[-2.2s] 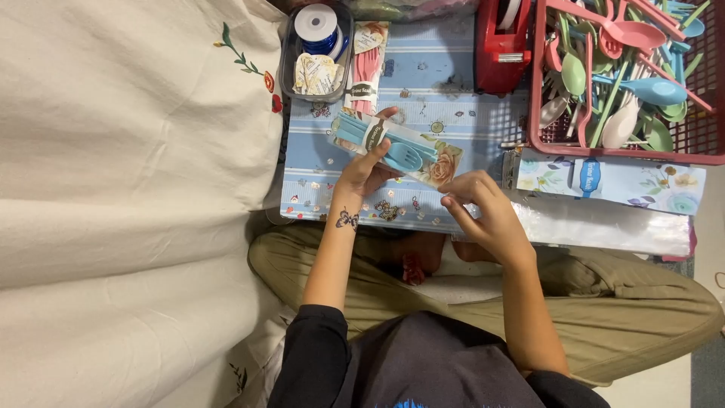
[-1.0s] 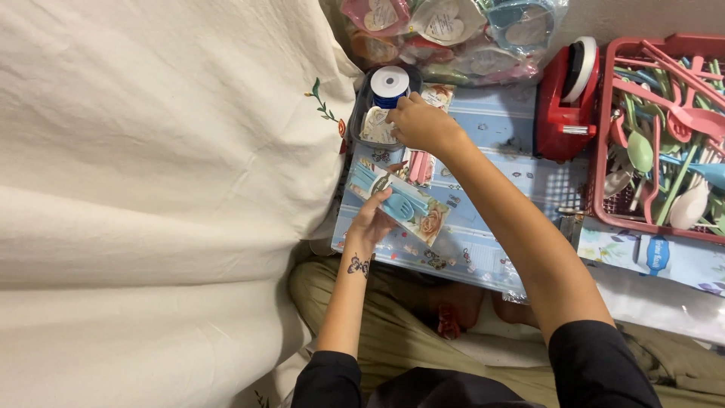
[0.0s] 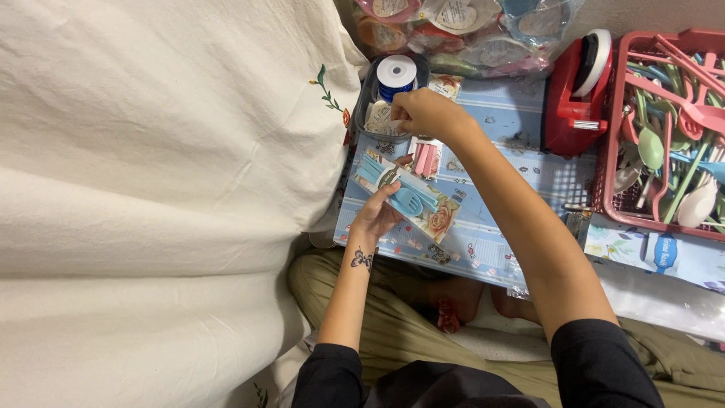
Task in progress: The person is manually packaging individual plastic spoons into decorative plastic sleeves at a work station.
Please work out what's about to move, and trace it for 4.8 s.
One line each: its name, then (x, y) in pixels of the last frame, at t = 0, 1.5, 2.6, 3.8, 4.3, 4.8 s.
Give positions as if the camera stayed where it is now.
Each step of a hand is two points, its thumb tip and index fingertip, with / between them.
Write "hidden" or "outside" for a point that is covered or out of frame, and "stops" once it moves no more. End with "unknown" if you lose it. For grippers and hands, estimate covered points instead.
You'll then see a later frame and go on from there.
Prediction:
blue cutlery set in floral sleeve: (404, 194) (404, 193) (457, 205) stops
heart-shaped paper tag: (391, 122) (564, 228) (543, 246) (514, 238) (506, 230) (493, 226)
left hand: (397, 181)/(410, 181) (400, 185)/(409, 168) (466, 189)/(463, 204) (474, 208)/(467, 220) (471, 215)/(459, 233) (467, 215)/(461, 236)
right hand: (402, 129)/(398, 120) (579, 234)/(570, 219) (562, 258)/(572, 231) (537, 247)/(542, 207) (540, 245)/(555, 205) (536, 251)/(538, 211)

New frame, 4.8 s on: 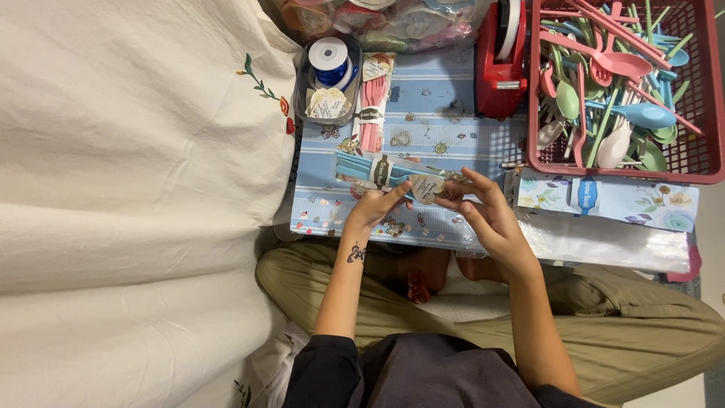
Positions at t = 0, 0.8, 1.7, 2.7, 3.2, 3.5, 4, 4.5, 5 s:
blue cutlery set in floral sleeve: (399, 177) (402, 179) (421, 298) (447, 198) (433, 183) (430, 182) (426, 179) stops
left hand: (412, 184)/(410, 205) (416, 188)/(412, 209) (448, 305)/(478, 270) (464, 203)/(477, 182) (435, 223)/(436, 216) (426, 229)/(422, 228) (418, 225)/(409, 229) (409, 222)/(412, 231) (416, 226)/(413, 227)
right hand: (468, 206)/(465, 168) (455, 212)/(442, 187) (476, 285)/(456, 289) (477, 201)/(476, 193) (468, 217)/(467, 206) (458, 225)/(463, 213) (455, 225)/(458, 223) (450, 222)/(455, 224) (450, 216)/(458, 222)

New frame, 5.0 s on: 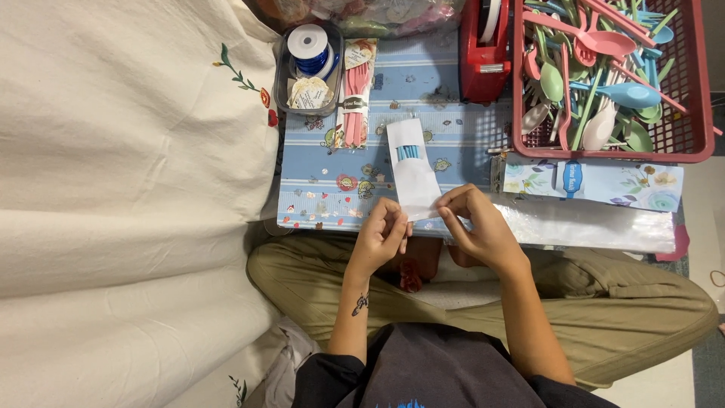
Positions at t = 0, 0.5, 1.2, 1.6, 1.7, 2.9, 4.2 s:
left hand: (404, 219)/(401, 220) (405, 221)/(423, 217) (410, 217)/(426, 206) (408, 215)/(424, 205) stops
right hand: (437, 208)/(446, 213) (450, 210)/(453, 200) (494, 115)/(496, 75) (496, 85)/(489, 40) (503, 78)/(491, 40) (501, 59)/(505, 60) (496, 89)/(498, 89)

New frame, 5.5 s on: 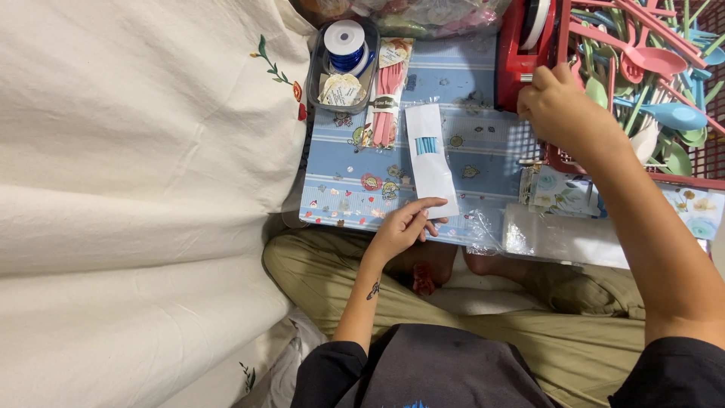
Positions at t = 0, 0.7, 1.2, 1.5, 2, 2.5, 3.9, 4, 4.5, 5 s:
blue cutlery set in floral sleeve: (431, 160) (431, 156) (428, 156) (427, 157) (427, 156) (427, 158) (426, 163) (428, 179) (420, 165) (426, 127)
heart-shaped paper tag: hidden hidden hidden hidden hidden hidden hidden hidden (410, 152) (420, 100)
piece of clear tape: hidden (493, 197) (454, 205) (439, 202) (435, 199) (431, 202) hidden hidden hidden hidden
left hand: (428, 214)/(443, 203) (426, 209)/(444, 202) (424, 211)/(442, 194) (423, 211)/(437, 188) (422, 208)/(427, 177) (422, 212)/(431, 208) (416, 212)/(422, 210) (413, 219)/(422, 218) (381, 203)/(372, 176) (392, 177)/(386, 159)
right hand: (561, 112)/(538, 108) (500, 208)/(502, 185) (464, 203)/(465, 201) (446, 200)/(453, 206) (442, 194)/(452, 202) (439, 202)/(447, 203) (461, 222)/(450, 202) (464, 215)/(446, 184) (420, 202)/(426, 180) (440, 140)/(455, 107)

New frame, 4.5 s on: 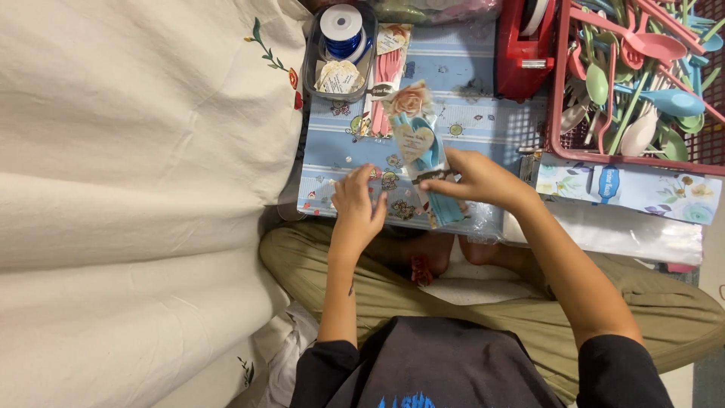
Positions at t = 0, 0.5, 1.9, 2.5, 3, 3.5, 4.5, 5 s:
blue cutlery set in floral sleeve: (424, 155) (428, 117) (423, 83) stops
heart-shaped paper tag: (413, 142) (422, 89) (424, 57) stops
left hand: (382, 195)/(373, 168) (392, 169)/(385, 149) (395, 172)/(390, 151) (525, 299)/(532, 285) (560, 302)/(568, 293) (576, 270)/(587, 253) (445, 203)/(453, 183) (451, 202)/(457, 181)
right hand: (423, 193)/(428, 171) (440, 130)/(454, 96) (430, 119)/(446, 80) (433, 112)/(441, 78) (428, 121)/(437, 81) (422, 199)/(400, 176) (617, 220)/(612, 188) (619, 216)/(628, 180)

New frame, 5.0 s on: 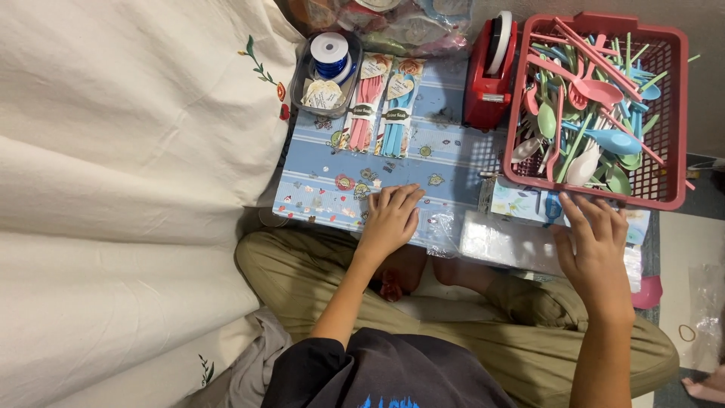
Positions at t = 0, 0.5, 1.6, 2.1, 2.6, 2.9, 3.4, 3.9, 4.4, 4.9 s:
clear plastic sleeve: hidden hidden hidden hidden hidden hidden (551, 246) (542, 251) (415, 288) (371, 226)
left hand: (415, 212)/(422, 193) (417, 209)/(423, 194) (417, 208)/(424, 192) (416, 209)/(424, 193) (417, 209)/(424, 193) (417, 209)/(424, 193) (417, 208)/(425, 192) (415, 228)/(425, 225) (376, 255)/(442, 248) (410, 267)/(424, 240)
right hand: (557, 232)/(563, 199) (494, 270)/(492, 250) (496, 254)/(502, 252) (501, 246)/(502, 234) (499, 234)/(509, 237) (482, 250)/(490, 241) (479, 248)/(484, 249) (466, 254)/(478, 255) (436, 349)/(412, 337) (446, 262)/(434, 257)

